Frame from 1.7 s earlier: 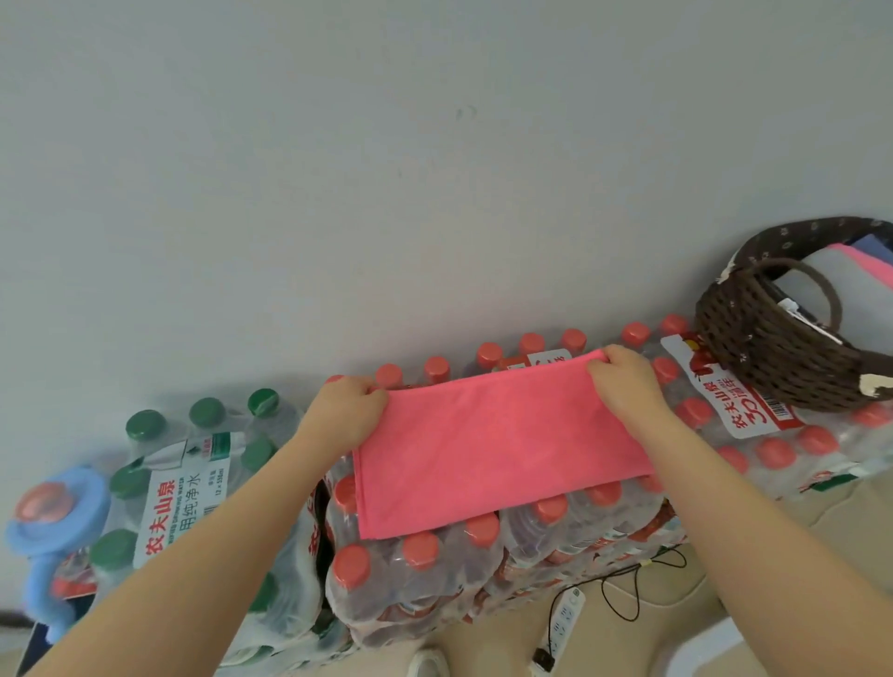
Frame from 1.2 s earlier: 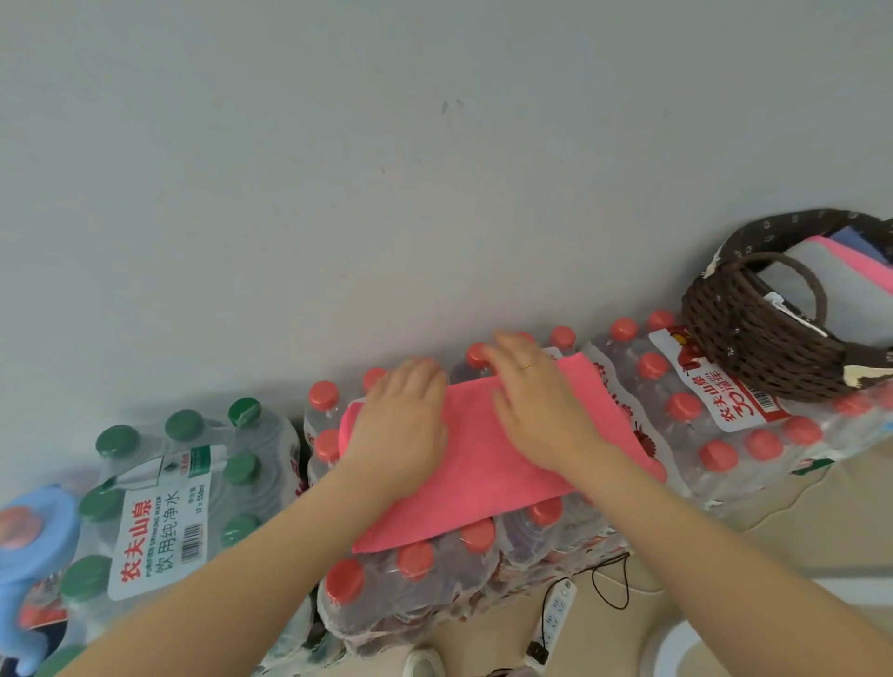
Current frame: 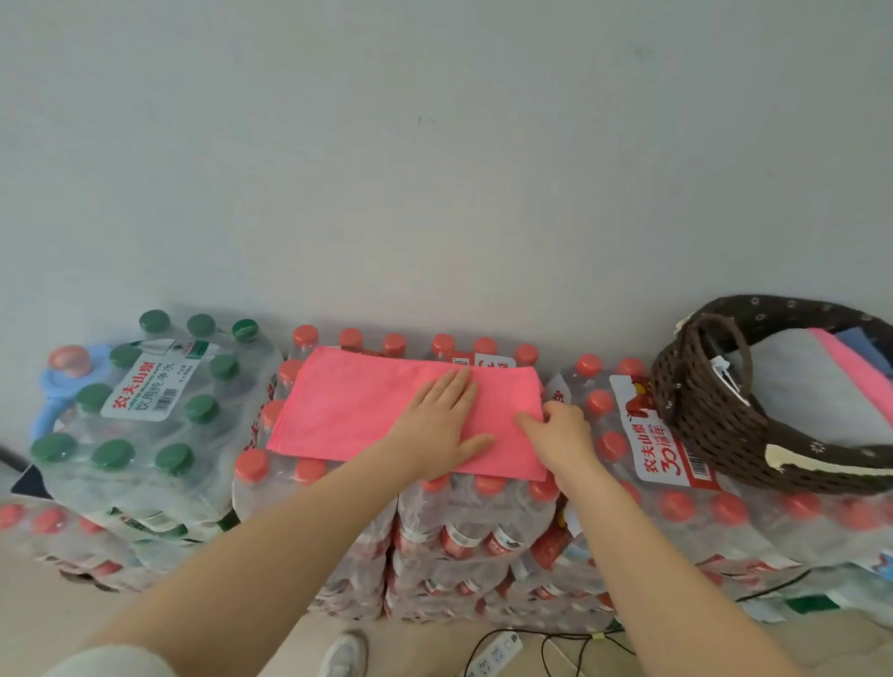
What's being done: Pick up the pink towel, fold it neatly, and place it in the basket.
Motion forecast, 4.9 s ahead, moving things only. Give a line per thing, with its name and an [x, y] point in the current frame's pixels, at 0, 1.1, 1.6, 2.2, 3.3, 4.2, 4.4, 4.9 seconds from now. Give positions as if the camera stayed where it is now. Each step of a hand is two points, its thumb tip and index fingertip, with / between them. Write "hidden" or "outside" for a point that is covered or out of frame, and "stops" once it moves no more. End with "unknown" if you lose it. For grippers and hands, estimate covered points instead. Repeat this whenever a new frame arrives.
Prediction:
pink towel: [405, 412] [474, 417] [476, 415] [466, 410] [423, 393] [474, 413] [467, 421] [466, 401]
left hand: [492, 430]/[477, 369] [477, 366]/[488, 357] [494, 373]/[501, 370] [438, 374]/[419, 382] [402, 351]/[396, 349] [481, 367]/[482, 365] [492, 388]/[512, 375] [484, 367]/[508, 357]
right hand: [513, 413]/[527, 430] [503, 406]/[507, 358] [527, 397]/[511, 376] [479, 401]/[490, 352] [434, 382]/[452, 370] [493, 406]/[506, 374] [492, 408]/[490, 404] [424, 434]/[460, 378]

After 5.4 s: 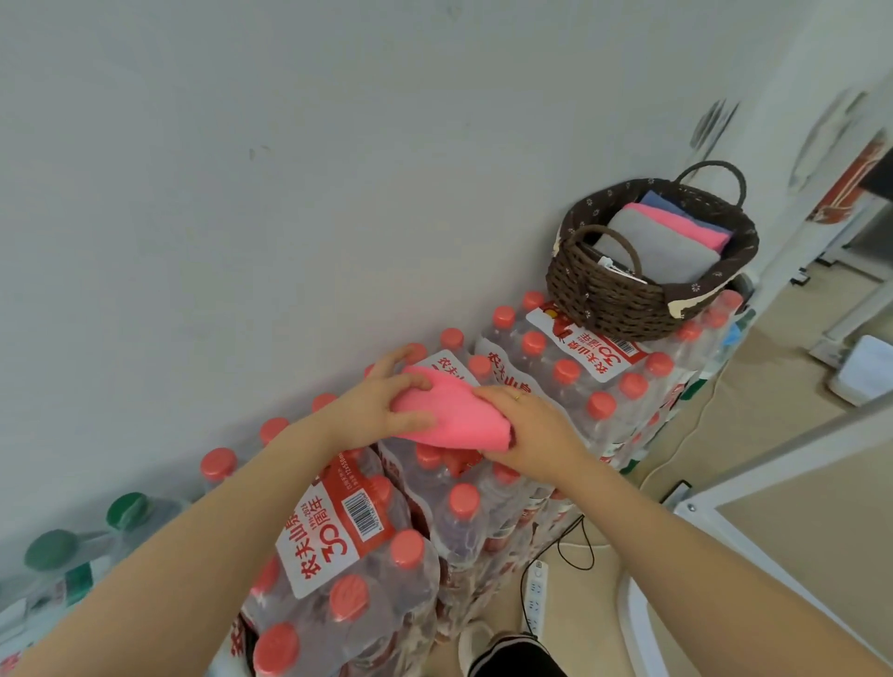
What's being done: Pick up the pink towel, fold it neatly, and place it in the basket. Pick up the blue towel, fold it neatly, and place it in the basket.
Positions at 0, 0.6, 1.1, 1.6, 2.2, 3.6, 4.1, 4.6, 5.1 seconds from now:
pink towel: [453, 413] [565, 292] [642, 247] [623, 277] [620, 265] hidden hidden hidden hidden
left hand: [447, 431]/[439, 389] [525, 246]/[532, 241] [624, 207]/[616, 185] [600, 231]/[603, 218] [598, 259]/[592, 270] unknown
right hand: [472, 446]/[469, 384] [616, 279]/[633, 253] [694, 235]/[724, 230] [670, 269]/[681, 240] [636, 278]/[607, 274] unknown

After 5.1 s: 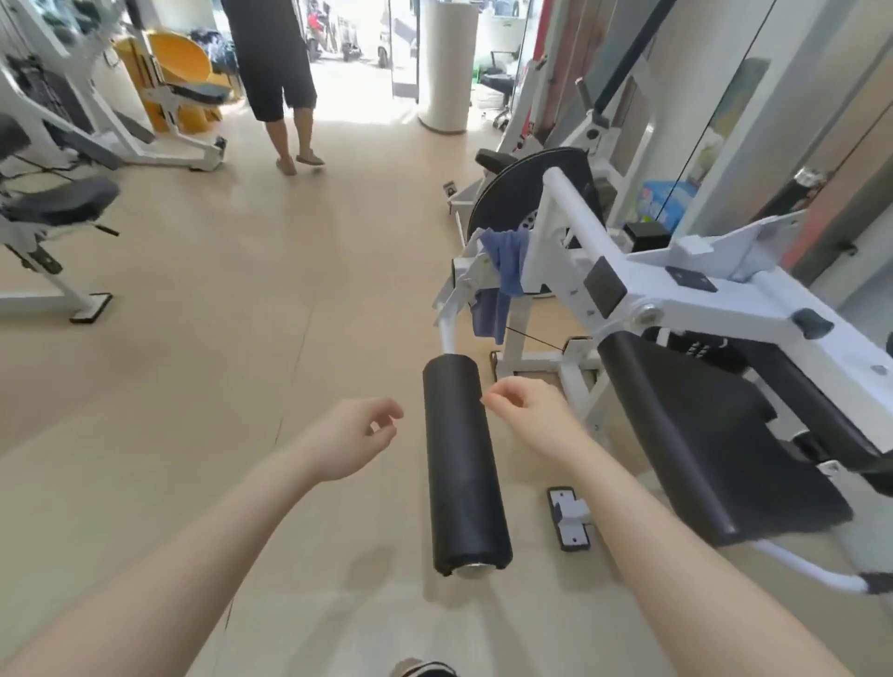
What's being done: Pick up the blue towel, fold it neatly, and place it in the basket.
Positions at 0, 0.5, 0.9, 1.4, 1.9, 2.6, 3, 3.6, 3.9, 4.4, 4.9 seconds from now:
blue towel: [500, 276] [500, 276] [516, 271] [513, 310] [522, 285] [469, 358] [406, 516] outside outside outside hidden
left hand: [393, 420]/[403, 413] [381, 248]/[389, 250] [431, 208]/[439, 211] [478, 189]/[484, 198] [493, 178]/[506, 182] [418, 210]/[414, 205] [406, 349]/[406, 347] outside outside unknown
right hand: [487, 392]/[478, 398] [447, 232]/[442, 235] [483, 207]/[483, 215] [492, 234]/[508, 237] [513, 186]/[510, 194] [404, 201]/[418, 211] [397, 390]/[410, 389] outside outside unknown

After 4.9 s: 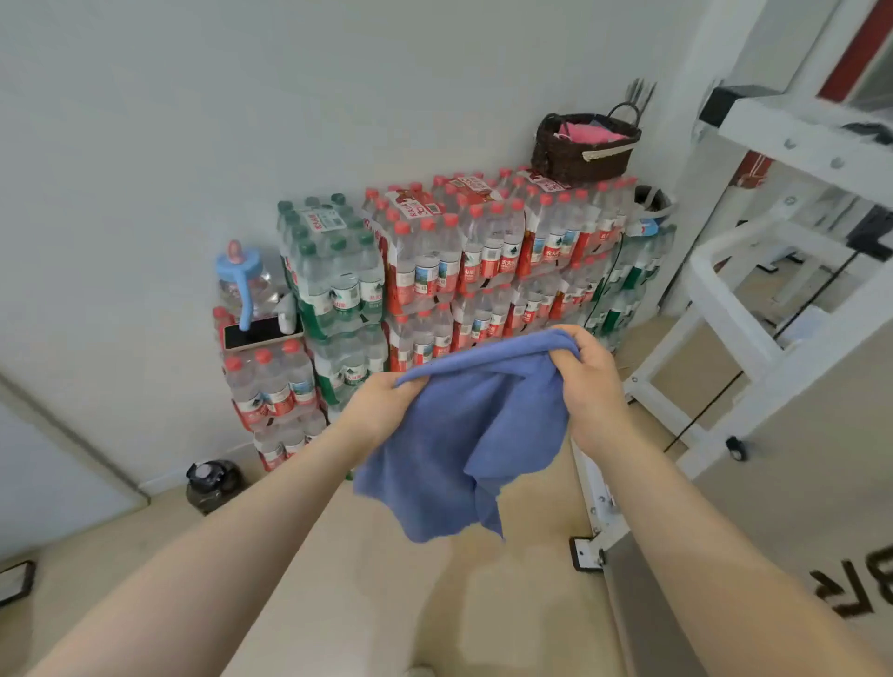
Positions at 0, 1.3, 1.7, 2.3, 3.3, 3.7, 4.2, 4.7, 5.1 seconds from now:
blue towel: [467, 430] [424, 209] [396, 236] [416, 221] [393, 230] [409, 215] [422, 213] [418, 200] [403, 191]
left hand: [427, 370]/[431, 401] [332, 181]/[340, 164] [449, 181]/[446, 182] [475, 181]/[446, 173] [468, 179]/[465, 169] [492, 184]/[485, 170] [411, 184]/[414, 179] [286, 207]/[280, 223] [270, 190]/[270, 197]
right hand: [548, 340]/[533, 335] [477, 147]/[469, 145] [498, 178]/[498, 188] [501, 166]/[495, 170] [489, 166]/[488, 153] [504, 172]/[503, 139] [434, 176]/[421, 172] [312, 195]/[308, 200] [302, 181]/[304, 186]

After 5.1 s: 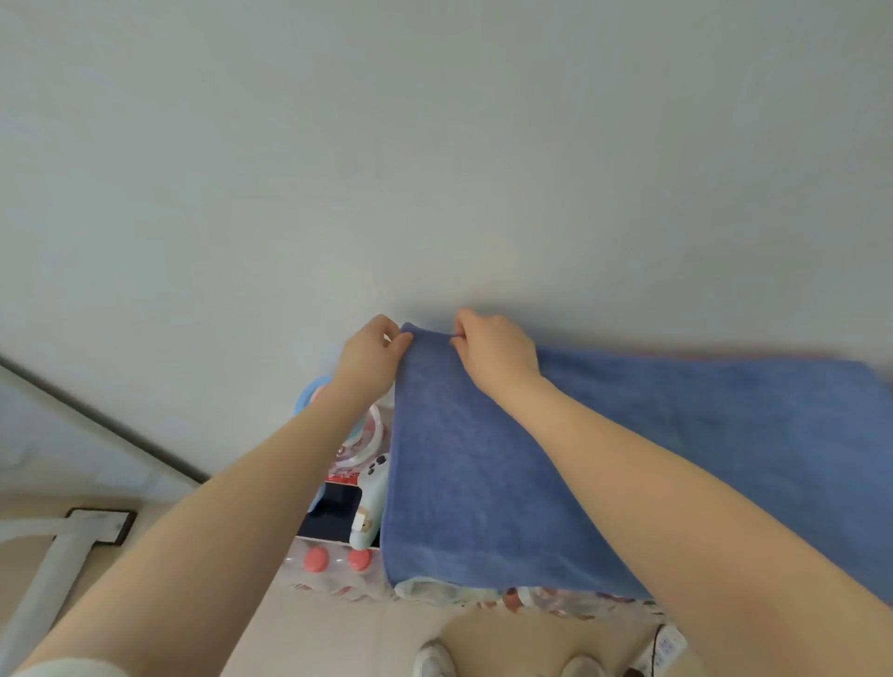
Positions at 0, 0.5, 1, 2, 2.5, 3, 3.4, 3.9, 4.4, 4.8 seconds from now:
blue towel: [670, 454] [671, 483] [676, 496] [767, 495] [780, 511] [752, 505] [745, 462] [732, 482] [727, 492] [754, 522]
left hand: [404, 329]/[398, 343] [525, 457]/[483, 392] [428, 499]/[374, 474] [806, 595]/[806, 566] [809, 590]/[834, 611] [756, 532]/[767, 524] [778, 521]/[783, 495] [737, 521]/[748, 497] [731, 533]/[762, 532] [799, 476]/[828, 468]
right hand: [464, 329]/[466, 331] [515, 461]/[522, 400] [691, 502]/[690, 440] outside [883, 617]/[855, 577] [834, 539]/[853, 544] [797, 526]/[769, 482] [762, 524]/[775, 531] [759, 555]/[737, 518] [783, 564]/[824, 523]

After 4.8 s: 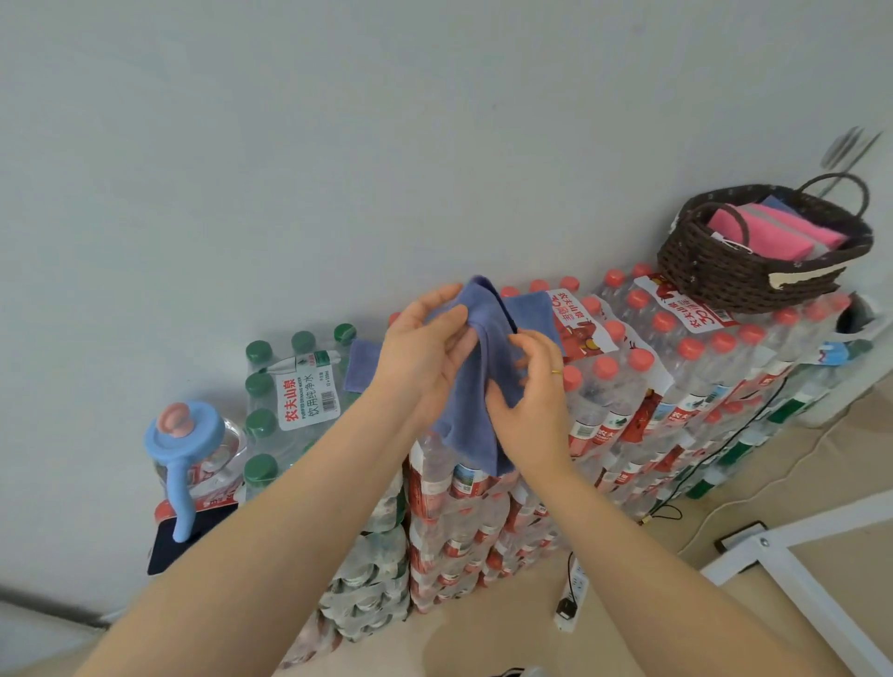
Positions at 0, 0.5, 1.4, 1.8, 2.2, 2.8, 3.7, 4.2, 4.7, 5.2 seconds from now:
blue towel: [481, 363] [438, 259] [590, 155] [597, 218] [598, 265] [584, 295] [581, 311] [580, 263] [535, 306] [541, 307]
left hand: [460, 307]/[463, 293] [338, 130]/[340, 108] [401, 132]/[401, 107] [621, 235]/[604, 194] [605, 236]/[587, 216] [550, 291]/[550, 274] [536, 339]/[525, 340] [501, 216]/[498, 223] [465, 275]/[439, 288] [453, 272]/[461, 264]
right hand: [491, 374]/[501, 340] [544, 333]/[541, 323] [685, 102]/[681, 78] [642, 155]/[612, 159] [626, 188]/[614, 130] [634, 205]/[628, 186] [670, 233]/[654, 231] [699, 155]/[716, 148] [645, 208]/[643, 195] [657, 228]/[666, 220]

